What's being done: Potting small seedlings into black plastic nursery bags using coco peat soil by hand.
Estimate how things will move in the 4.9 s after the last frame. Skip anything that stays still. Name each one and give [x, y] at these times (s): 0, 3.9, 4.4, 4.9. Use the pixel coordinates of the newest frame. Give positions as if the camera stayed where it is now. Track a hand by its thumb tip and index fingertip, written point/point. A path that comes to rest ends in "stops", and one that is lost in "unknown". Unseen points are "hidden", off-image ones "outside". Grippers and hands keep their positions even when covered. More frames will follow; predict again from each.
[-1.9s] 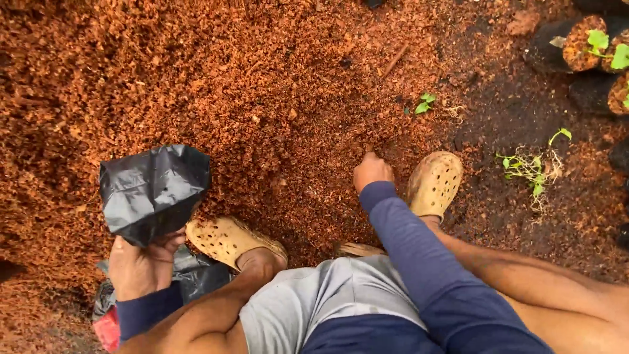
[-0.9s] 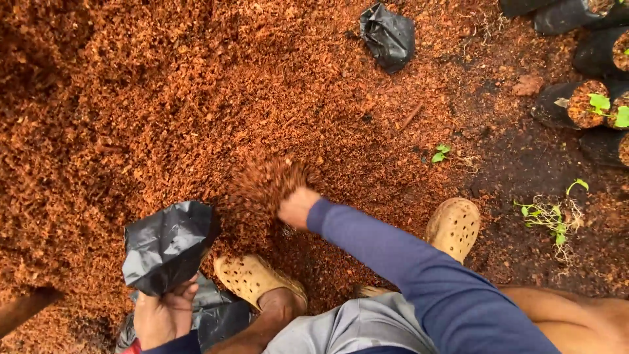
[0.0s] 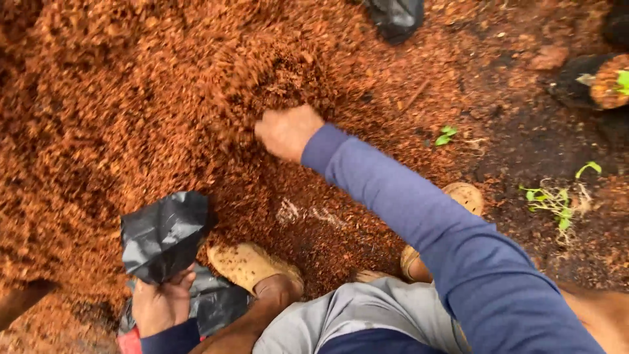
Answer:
flat orange-brown piece of wood: [415, 96] [529, 174] [517, 112] [582, 30]
right hand: [271, 135]/[276, 136] [525, 191]/[519, 190] [528, 130]/[519, 123] [599, 60]/[603, 40]

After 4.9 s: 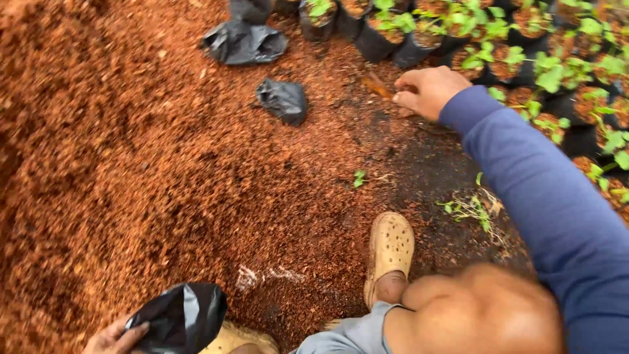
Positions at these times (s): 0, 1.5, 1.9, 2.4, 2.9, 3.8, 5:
black plastic nursery bag: hidden [226, 312] [225, 322] [219, 310] [222, 313] [230, 269] [231, 279]
flat orange-brown piece of wood: [378, 88] [275, 122] stops
right hand: [399, 101]/[400, 89] [197, 250]/[182, 222] [40, 245]/[44, 208] outside [147, 264]/[121, 227] [204, 309]/[207, 287] [185, 241]/[183, 211]

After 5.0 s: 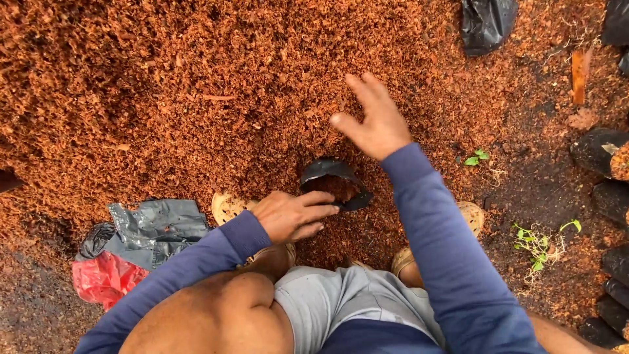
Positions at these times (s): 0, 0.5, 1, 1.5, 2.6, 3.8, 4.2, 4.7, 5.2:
black plastic nursery bag: [333, 184] [336, 191] [324, 175] [332, 175] [335, 184] [317, 176] [326, 168] [320, 160] [324, 156]
left hand: [318, 222]/[332, 208] [317, 211]/[322, 203] [314, 210]/[314, 209] [316, 216]/[316, 216] [312, 200]/[314, 189] [302, 197]/[312, 179] [294, 200]/[302, 183] [292, 196]/[293, 183] [290, 192]/[284, 182]
right hand: [334, 121]/[345, 82] [350, 145]/[348, 119] [328, 210]/[329, 177] [318, 189]/[314, 188] [357, 170]/[356, 165] [289, 91]/[283, 49] [325, 98]/[315, 71] [315, 184]/[311, 158] [318, 170]/[314, 169]

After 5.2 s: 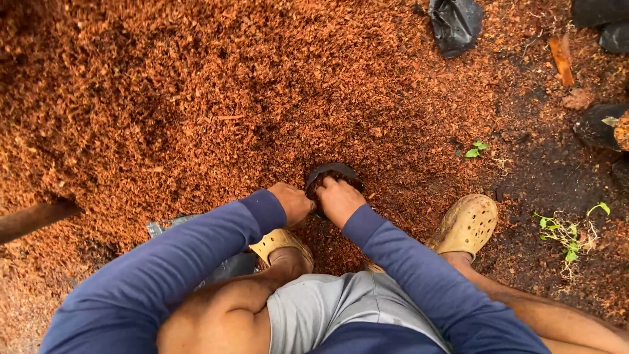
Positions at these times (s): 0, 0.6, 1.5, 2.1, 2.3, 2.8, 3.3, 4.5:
black plastic nursery bag: [332, 183] [329, 183] [327, 192] [324, 196] [328, 187] [322, 190] [327, 203] [331, 209]
left hand: [303, 219]/[298, 210] [308, 215]/[305, 206] [310, 198]/[288, 190] [300, 184]/[291, 187] [299, 182]/[290, 187] [319, 198]/[295, 189] [312, 203]/[307, 184] [308, 206]/[305, 187]
right hand: [327, 196]/[324, 196] [329, 190]/[327, 191] [319, 142]/[310, 124] [318, 206]/[308, 196] [319, 208]/[316, 201] [330, 181]/[327, 161] [334, 184]/[335, 172] [340, 206]/[340, 179]

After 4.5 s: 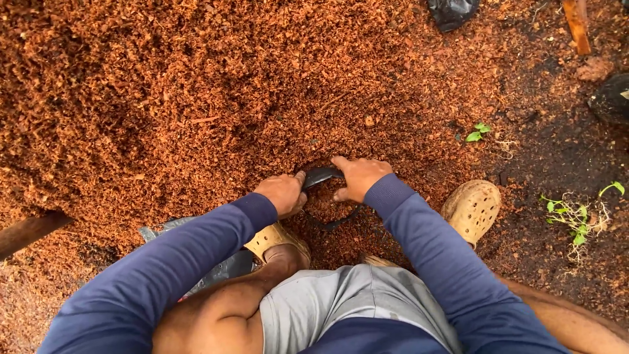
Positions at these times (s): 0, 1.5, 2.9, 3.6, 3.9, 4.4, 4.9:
black plastic nursery bag: [327, 197] [315, 213] [307, 239] [323, 169] [324, 160] [332, 162] [331, 166]
small thin brown twig: [203, 120] [203, 120] [243, 113] hidden hidden hidden hidden
left hand: [303, 196]/[299, 175] [301, 231]/[285, 202] [298, 238]/[308, 229] [291, 170]/[296, 150] [310, 162]/[303, 128] [302, 155]/[304, 133] [305, 152]/[315, 129]
right hand: [335, 193]/[335, 164] [332, 201]/[331, 186] [249, 164]/[241, 160] [354, 149]/[351, 121] [342, 142]/[339, 130] [329, 126]/[327, 112] [384, 139]/[384, 120]

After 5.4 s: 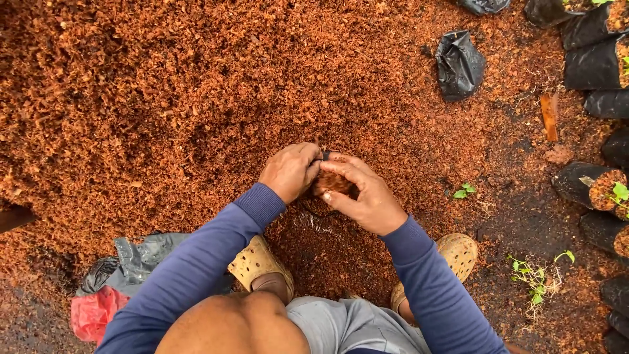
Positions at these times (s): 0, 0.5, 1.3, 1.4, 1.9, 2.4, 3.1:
black plastic nursery bag: [328, 184] [330, 177] [332, 177] [332, 177] [332, 177] [317, 172] [321, 178]
left hand: [316, 162]/[314, 159] [317, 172]/[311, 149] [317, 177]/[317, 149] [321, 186]/[323, 169] [320, 197]/[321, 190] [299, 165]/[295, 165] [301, 185]/[292, 160]
right hand: [330, 192]/[325, 166] [350, 174]/[349, 158] [431, 144]/[430, 130] [415, 152]/[424, 131] [373, 184]/[371, 175] [319, 186]/[313, 179] [333, 183]/[340, 155]

